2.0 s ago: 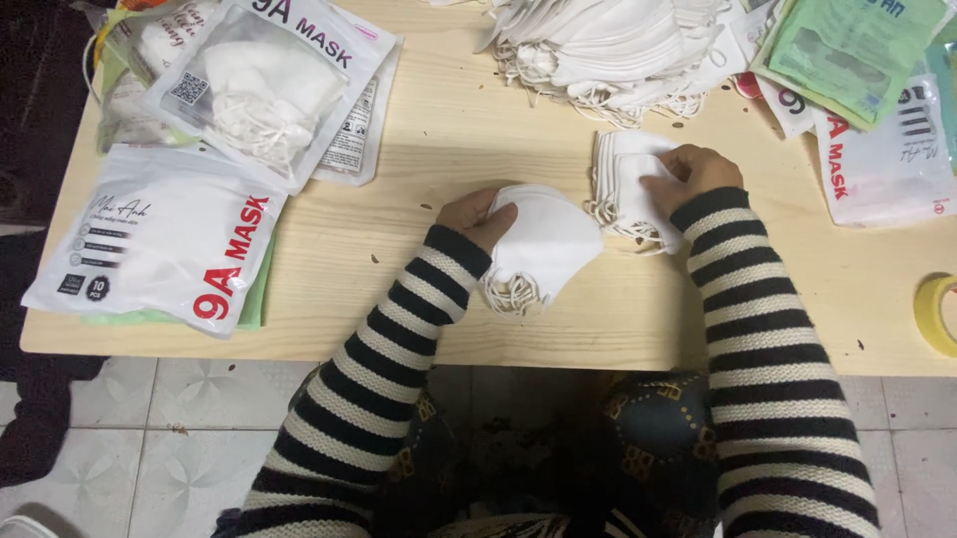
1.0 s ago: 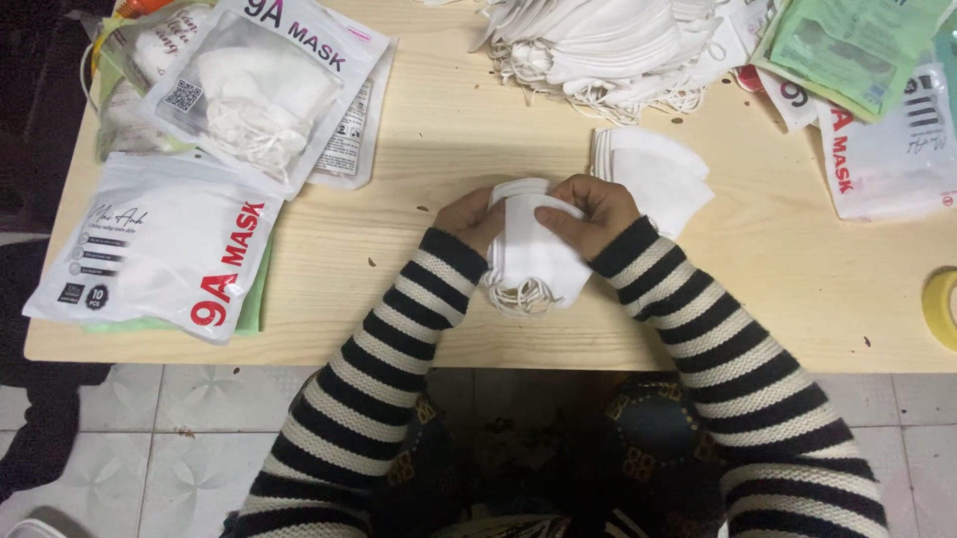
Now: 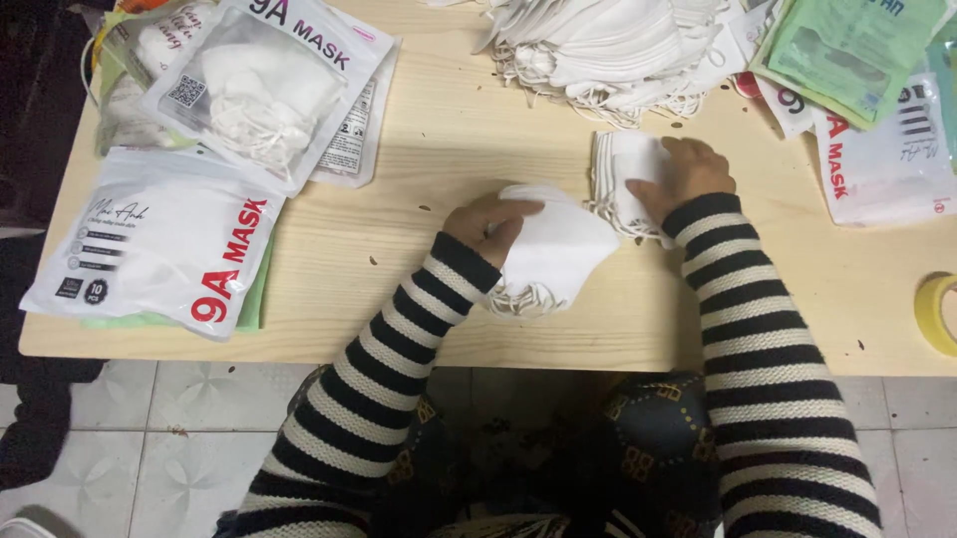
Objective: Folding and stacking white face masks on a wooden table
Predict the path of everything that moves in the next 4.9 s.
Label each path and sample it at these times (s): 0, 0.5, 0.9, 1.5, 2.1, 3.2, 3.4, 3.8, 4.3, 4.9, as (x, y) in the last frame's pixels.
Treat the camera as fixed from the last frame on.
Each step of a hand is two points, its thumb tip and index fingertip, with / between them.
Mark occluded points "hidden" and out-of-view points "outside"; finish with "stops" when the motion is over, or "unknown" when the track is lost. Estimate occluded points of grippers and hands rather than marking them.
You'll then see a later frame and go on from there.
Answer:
stack of white face masks: (547, 250) (549, 247) (547, 248) (536, 245) (530, 237) (528, 241) (535, 236) (539, 232) (535, 234) (526, 240)
white face mask: (643, 170) (644, 171) (643, 179) (554, 239) (535, 229) hidden hidden hidden hidden hidden
white face mask: hidden hidden hidden (651, 167) (651, 167) (566, 210) (547, 218) (545, 223) (544, 219) (532, 228)
left hand: (517, 218)/(536, 198) (522, 218)/(528, 193) (517, 222)/(529, 207) (535, 207)/(529, 204) (509, 199)/(506, 197) (504, 186)/(504, 176) (509, 185)/(511, 174) (508, 185)/(512, 172) (509, 180)/(508, 171) (498, 190)/(495, 187)
right hand: (635, 182)/(666, 143) (633, 185)/(664, 158) (672, 159)/(673, 156) (559, 197)/(561, 188) (641, 181)/(683, 140) (591, 182)/(598, 174) (571, 192)/(581, 185) (564, 197)/(573, 190) (632, 171)/(665, 132) (634, 189)/(680, 136)

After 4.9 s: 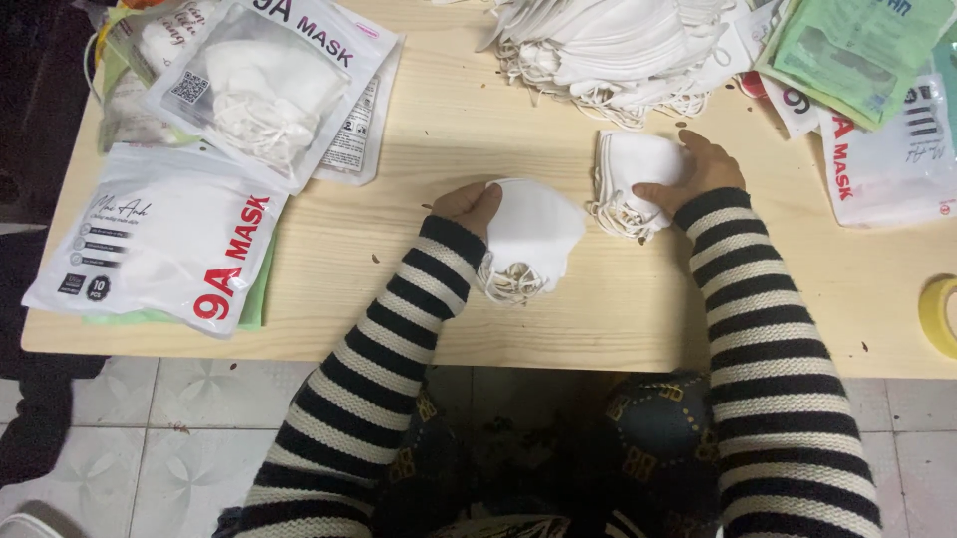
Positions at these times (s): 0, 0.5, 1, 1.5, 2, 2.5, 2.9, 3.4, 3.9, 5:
white face mask: (646, 167) (626, 166) (540, 226) (542, 229) (542, 231) (536, 230) hidden hidden hidden hidden
white face mask: hidden hidden (644, 165) (644, 165) (631, 169) (635, 159) (561, 217) (544, 231) (546, 219) (519, 211)
white face mask: hidden hidden hidden hidden hidden hidden (642, 161) (642, 161) (642, 161) (598, 192)
left hand: (501, 189)/(498, 186) (512, 186)/(505, 182) (514, 186)/(509, 174) (527, 189)/(518, 181) (514, 188)/(514, 181) (516, 186)/(516, 183) (508, 179)/(503, 180) (521, 195)/(517, 192) (517, 185)/(521, 171) (498, 191)/(493, 179)
right hand: (637, 189)/(684, 136) (669, 135)/(680, 126) (561, 198)/(570, 190) (630, 182)/(676, 138) (654, 169)/(666, 147) (683, 137)/(689, 133) (598, 181)/(596, 172) (570, 193)/(574, 187) (629, 179)/(667, 141) (627, 166)/(638, 142)

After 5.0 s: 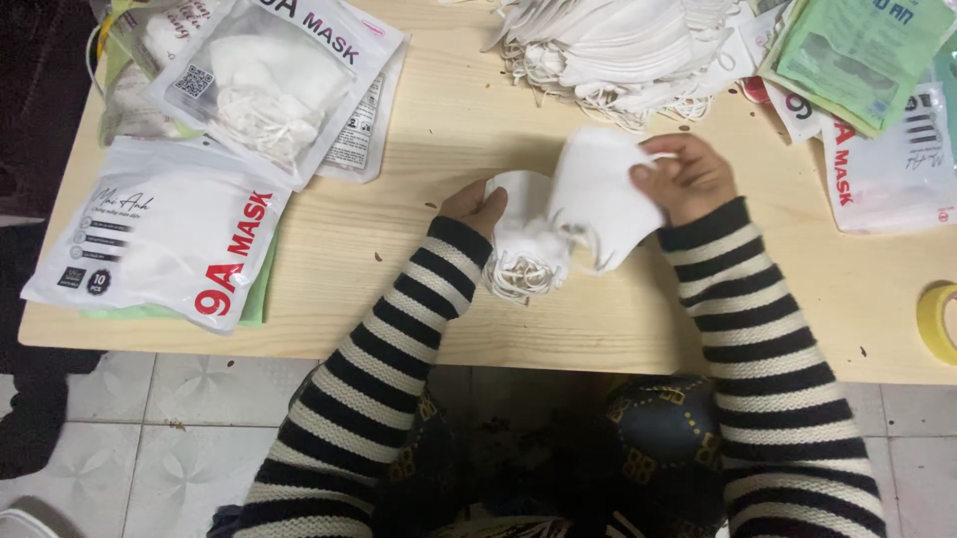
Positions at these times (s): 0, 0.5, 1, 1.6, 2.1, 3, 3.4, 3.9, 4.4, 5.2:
white face mask: (606, 194) (553, 225) (540, 225) (555, 226) (540, 217) (539, 220) (531, 217) hidden hidden hidden
white face mask: hidden (646, 164) (646, 164) (646, 164) (646, 164) (636, 173) (620, 170) (547, 220) (550, 220) (548, 228)
left hand: (502, 191)/(496, 180) (513, 179)/(513, 169) (510, 176)/(494, 176) (496, 177)/(511, 168) (499, 182)/(492, 174) (493, 182)/(498, 177) (494, 186)/(497, 177) (506, 177)/(508, 168) (498, 178)/(500, 173) (501, 188)/(495, 180)
right hand: (633, 168)/(644, 145) (579, 195)/(588, 179) (567, 187)/(565, 183) (578, 186)/(582, 177) (644, 167)/(648, 145) (665, 170)/(675, 141) (662, 149)/(667, 143) (570, 197)/(579, 190) (623, 173)/(655, 140) (672, 163)/(673, 158)

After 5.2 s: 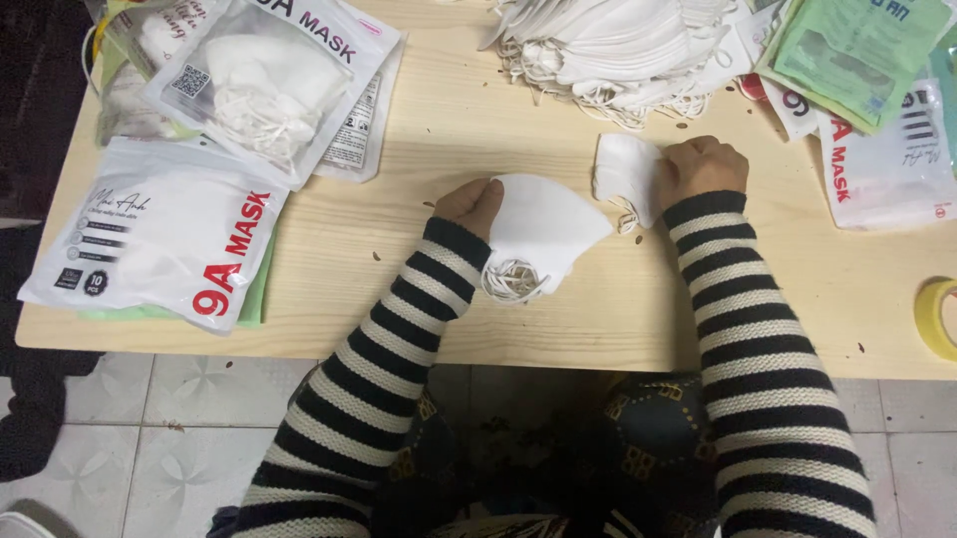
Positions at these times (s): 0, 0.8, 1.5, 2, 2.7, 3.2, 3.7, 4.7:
stack of white face masks: (538, 236) (535, 236) (536, 233) (537, 236) (530, 252) (523, 233) (612, 193) (653, 196)
white face mask: (631, 172) (555, 221) (545, 222) (542, 227) (528, 222) (515, 218) (616, 174) (629, 178)
white face mask: hidden (633, 159) (633, 159) (627, 170) (570, 189) (444, 143) (458, 162) (520, 217)
left hand: (500, 186)/(493, 179) (497, 180)/(491, 176) (500, 184)/(494, 176) (499, 191)/(493, 181) (483, 155)/(506, 184) (396, 141)/(411, 148) (413, 145)/(424, 149) (492, 188)/(490, 183)
right hand: (670, 161)/(671, 155) (583, 186)/(582, 184) (640, 161)/(642, 152) (643, 177)/(658, 159) (598, 183)/(602, 142) (496, 247)/(498, 196) (575, 241)/(565, 198) (636, 186)/(659, 160)

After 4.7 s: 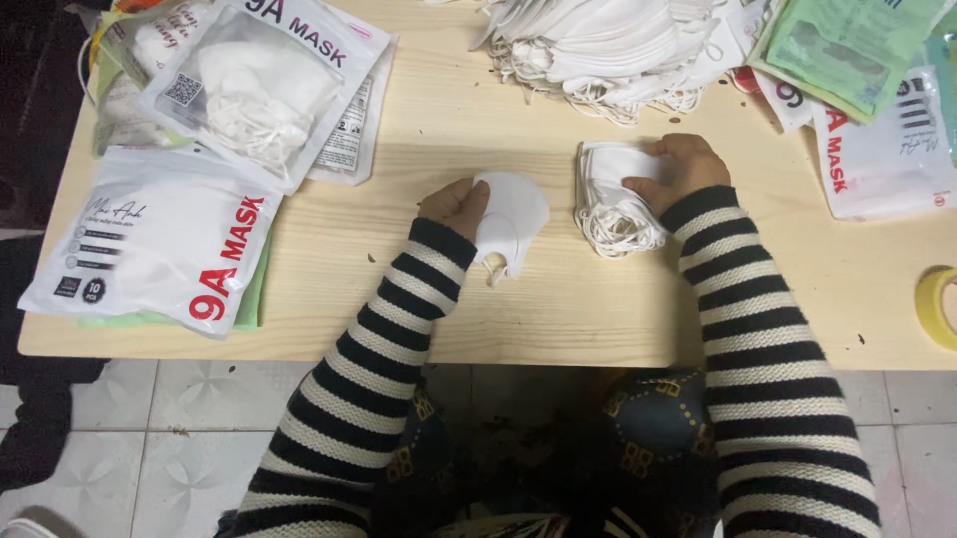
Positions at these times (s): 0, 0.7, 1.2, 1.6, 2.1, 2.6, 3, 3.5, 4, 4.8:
white face mask: hidden hidden hidden (629, 171) (629, 171) (629, 171) (629, 171) (605, 180) (538, 228) (534, 218)
white face mask: (622, 173) (622, 173) (623, 168) (552, 220) (541, 228) (539, 221) (540, 221) (520, 212) hidden hidden
left hand: (484, 187)/(483, 183) (477, 187)/(482, 185) (480, 183)/(480, 180) (498, 182)/(502, 179) (509, 190)/(514, 184) (497, 191)/(495, 182) (496, 192)/(499, 188) (486, 177)/(487, 177) (515, 189)/(515, 179) (493, 189)/(495, 188)
right hand: (629, 181)/(651, 154) (626, 182)/(651, 163) (643, 145)/(655, 136) (563, 191)/(572, 186) (550, 201)/(559, 198) (616, 167)/(629, 139) (615, 182)/(648, 138) (634, 153)/(645, 144) (543, 201)/(552, 195) (629, 185)/(652, 145)

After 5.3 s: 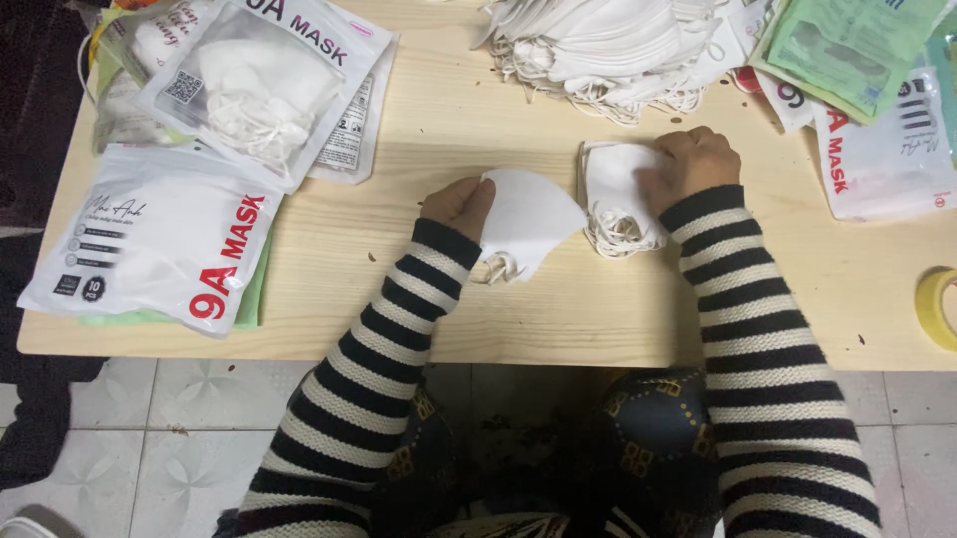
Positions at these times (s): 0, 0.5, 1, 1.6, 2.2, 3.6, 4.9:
white face mask: (628, 179) (583, 209) (547, 227) (571, 204) (550, 221) (531, 217) (529, 218)
white face mask: (532, 218) (503, 204) hidden hidden hidden hidden hidden
left hand: (492, 186)/(494, 187) (489, 177)/(488, 174) (504, 185)/(513, 189) (482, 173)/(486, 168) (493, 178)/(501, 177) (502, 188)/(499, 177) (498, 189)/(493, 176)
right hand: (644, 171)/(663, 146) (605, 161)/(615, 150) (568, 182)/(576, 176) (596, 159)/(602, 156) (569, 176)/(574, 171) (613, 194)/(640, 161) (620, 194)/(650, 163)

